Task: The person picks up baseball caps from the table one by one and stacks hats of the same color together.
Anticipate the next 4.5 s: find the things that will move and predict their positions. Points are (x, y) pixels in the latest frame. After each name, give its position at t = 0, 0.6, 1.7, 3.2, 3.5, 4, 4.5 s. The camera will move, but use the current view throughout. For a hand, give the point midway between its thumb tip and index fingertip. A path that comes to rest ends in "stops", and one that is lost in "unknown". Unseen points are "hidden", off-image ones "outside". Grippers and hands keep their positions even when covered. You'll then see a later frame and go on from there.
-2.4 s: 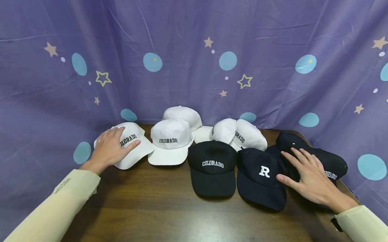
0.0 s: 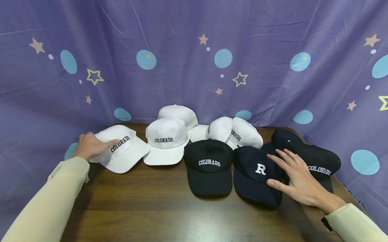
white Colorado baseball cap: (120, 147) (119, 145) (123, 151) (152, 184) (153, 188) stops
left hand: (101, 140) (96, 132) (104, 128) (141, 154) (142, 157) (145, 158) (146, 158)

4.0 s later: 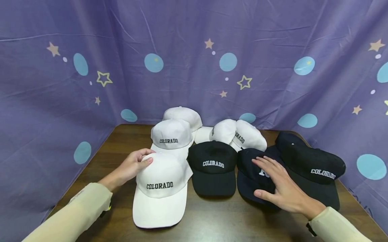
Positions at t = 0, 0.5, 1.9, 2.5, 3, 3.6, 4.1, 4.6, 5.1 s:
left hand: (150, 157) (151, 157) (153, 155) (156, 147) (158, 136) (163, 128) (166, 126) (166, 126) (163, 128)
right hand: (249, 176) (248, 178) (246, 179) (244, 177) (242, 177) (236, 178) (228, 180) stops

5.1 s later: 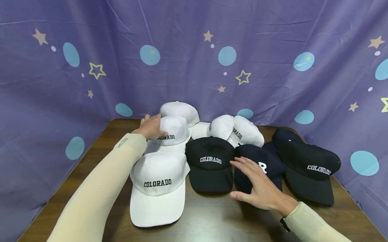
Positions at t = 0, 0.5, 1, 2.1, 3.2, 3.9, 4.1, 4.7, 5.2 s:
white Colorado baseball cap: (170, 135) (168, 134) (166, 129) (165, 122) (161, 150) (157, 173) (157, 174) (155, 186) (154, 186)
left hand: (159, 123) (161, 122) (158, 117) (155, 106) (155, 131) (155, 152) (155, 154) (154, 166) (157, 165)

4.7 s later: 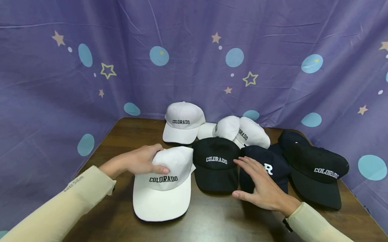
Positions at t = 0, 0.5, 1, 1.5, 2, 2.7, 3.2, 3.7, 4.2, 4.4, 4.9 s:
black Colorado baseball cap: (216, 164) (216, 164) (216, 164) (216, 164) (216, 164) (216, 164) (216, 164) (216, 165) (216, 169) (216, 171) (220, 179)
left hand: (162, 163) (164, 162) (163, 164) (162, 163) (168, 158) (181, 164) (185, 169) (188, 170) unknown

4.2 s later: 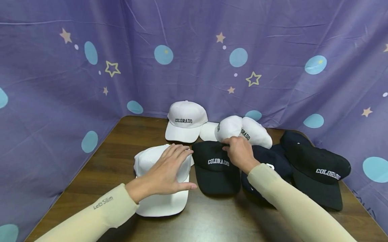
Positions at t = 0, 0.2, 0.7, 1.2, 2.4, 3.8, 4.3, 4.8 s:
black Colorado baseball cap: (218, 167) (218, 169) (223, 177) (224, 181) stops
right hand: (218, 146) (220, 147) (225, 155) (228, 159) (241, 148) (318, 148) unknown

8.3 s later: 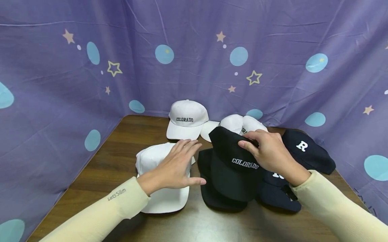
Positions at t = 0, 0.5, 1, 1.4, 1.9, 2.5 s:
black Colorado baseball cap: (236, 164) (225, 169) (225, 182) stops
right hand: (235, 142) (223, 146) (217, 153) stops

